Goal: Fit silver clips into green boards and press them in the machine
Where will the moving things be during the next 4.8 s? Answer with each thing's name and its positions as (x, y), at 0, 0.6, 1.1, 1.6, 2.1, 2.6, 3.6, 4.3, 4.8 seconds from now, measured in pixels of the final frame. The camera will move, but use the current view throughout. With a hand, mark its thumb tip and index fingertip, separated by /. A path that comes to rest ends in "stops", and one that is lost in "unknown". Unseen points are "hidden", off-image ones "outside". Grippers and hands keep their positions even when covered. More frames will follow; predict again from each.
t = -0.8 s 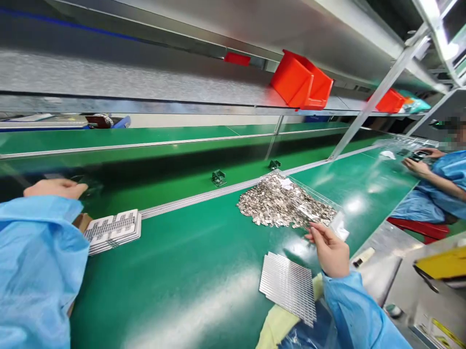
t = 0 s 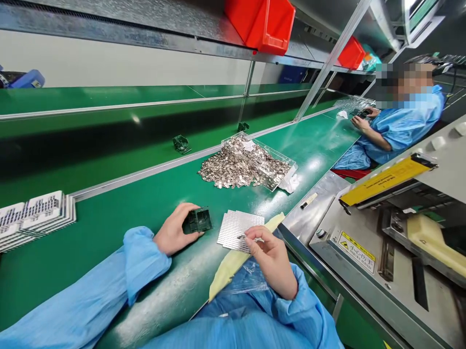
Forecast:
green plastic board: (197, 221) (225, 247) (224, 250) (230, 256) (247, 249) (261, 230) (256, 225) (252, 218) (254, 220)
left hand: (204, 232)/(201, 211) (226, 257)/(226, 235) (223, 254)/(224, 238) (228, 260)/(227, 242) (245, 254)/(248, 238) (256, 236)/(259, 220) (256, 228)/(254, 215) stops
right hand: (247, 239)/(245, 244) (231, 253)/(230, 256) (231, 249)/(233, 252) (233, 252)/(244, 256) (273, 257)/(269, 260) (265, 252)/(255, 259) (275, 251)/(272, 251) (264, 255)/(263, 257) (280, 250)/(281, 239)

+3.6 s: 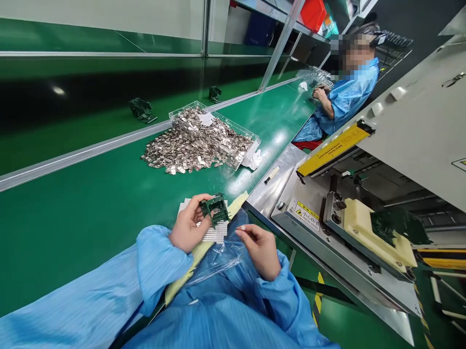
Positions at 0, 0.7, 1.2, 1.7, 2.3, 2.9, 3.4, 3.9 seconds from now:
green plastic board: (215, 209) (209, 203) (211, 205) (215, 213) (218, 211) (229, 225) (441, 320) (439, 245)
green plastic board: (395, 225) (395, 225) (395, 225) (395, 225) (395, 225) (395, 225) (395, 225) (355, 242)
left hand: (214, 213)/(212, 198) (213, 209)/(205, 195) (214, 211)/(208, 197) (215, 217)/(213, 201) (213, 219)/(216, 202) (224, 229)/(227, 211) (402, 248)/(405, 212) (385, 270)/(365, 225)
right hand: (237, 230)/(234, 230) (228, 235)/(227, 237) (241, 229)/(242, 218) (230, 219)/(226, 218) (219, 213)/(219, 217) (238, 253)/(248, 208) outside (435, 254)/outside

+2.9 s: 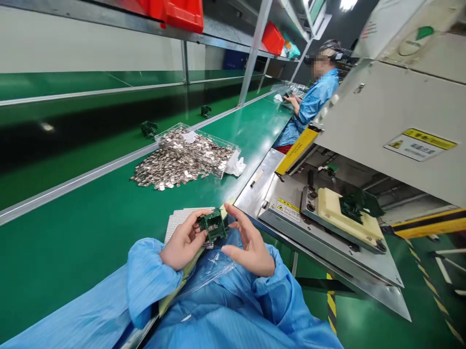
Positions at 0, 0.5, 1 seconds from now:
green plastic board: (213, 226) (400, 278) (388, 215)
green plastic board: (357, 205) (357, 205) (323, 223)
left hand: (209, 230)/(211, 215) (358, 221)/(356, 191) (343, 241)/(327, 207)
right hand: (220, 248)/(226, 208) (429, 310)/(434, 284) (386, 223)/(411, 210)

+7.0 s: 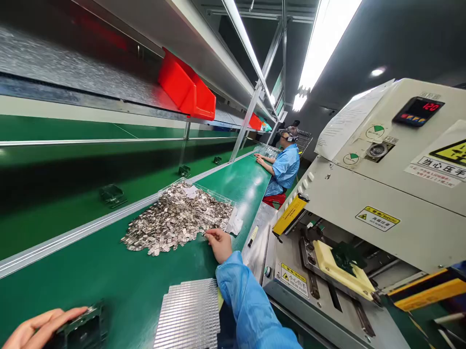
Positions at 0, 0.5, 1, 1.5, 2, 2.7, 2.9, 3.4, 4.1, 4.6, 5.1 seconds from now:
green plastic board: (116, 318) (135, 304) (187, 306) (189, 312) (185, 318) (188, 328) (188, 330) (195, 344) (200, 289) stops
small silver clip: (203, 233) (216, 253) hidden hidden hidden hidden hidden hidden hidden hidden hidden
right hand: (205, 234)/(205, 235) (219, 252)/(218, 253) (201, 319)/(201, 320) (194, 313)/(195, 319) (192, 316)/(197, 317) (192, 329)/(203, 329) (192, 334)/(204, 332) (199, 346)/(215, 337) (225, 319)/(214, 341) (218, 327)/outside (208, 342)/outside

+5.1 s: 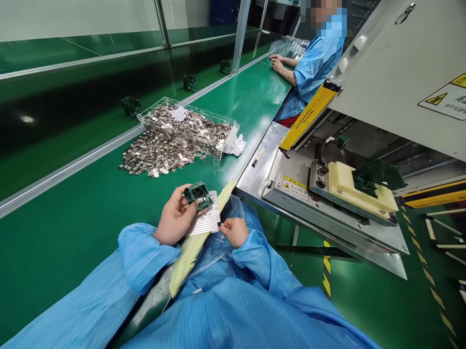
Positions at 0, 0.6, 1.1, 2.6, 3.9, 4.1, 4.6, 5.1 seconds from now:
green plastic board: (375, 178) (375, 178) (375, 178) (375, 178) (382, 179) (375, 177) (277, 220) (277, 213)
green plastic board: (198, 196) (198, 198) (199, 199) (203, 208) (454, 270) (461, 243) (383, 182) (380, 183)
left hand: (201, 201)/(195, 189) (201, 203)/(195, 189) (197, 205)/(194, 190) (202, 214)/(200, 196) (405, 197)/(392, 158) (400, 190)/(379, 159) (295, 230)/(277, 202) (285, 229)/(282, 206)
right hand: (220, 227)/(220, 232) (225, 221)/(221, 224) (232, 210)/(232, 206) (221, 206)/(225, 208) outside outside (403, 185)/(381, 168) (429, 259)/(407, 250)

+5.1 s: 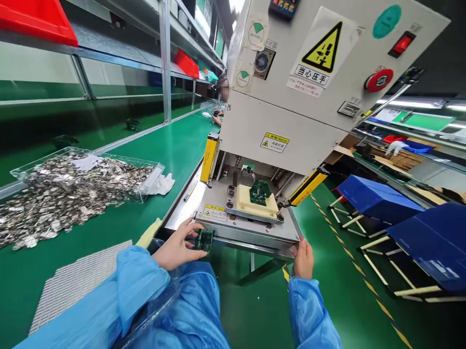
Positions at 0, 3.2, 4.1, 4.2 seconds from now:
green plastic board: (202, 240) hidden hidden outside
right hand: (305, 238)/(301, 236) (174, 173)/(168, 180) (172, 165)/(167, 169) (171, 164)/(167, 169)

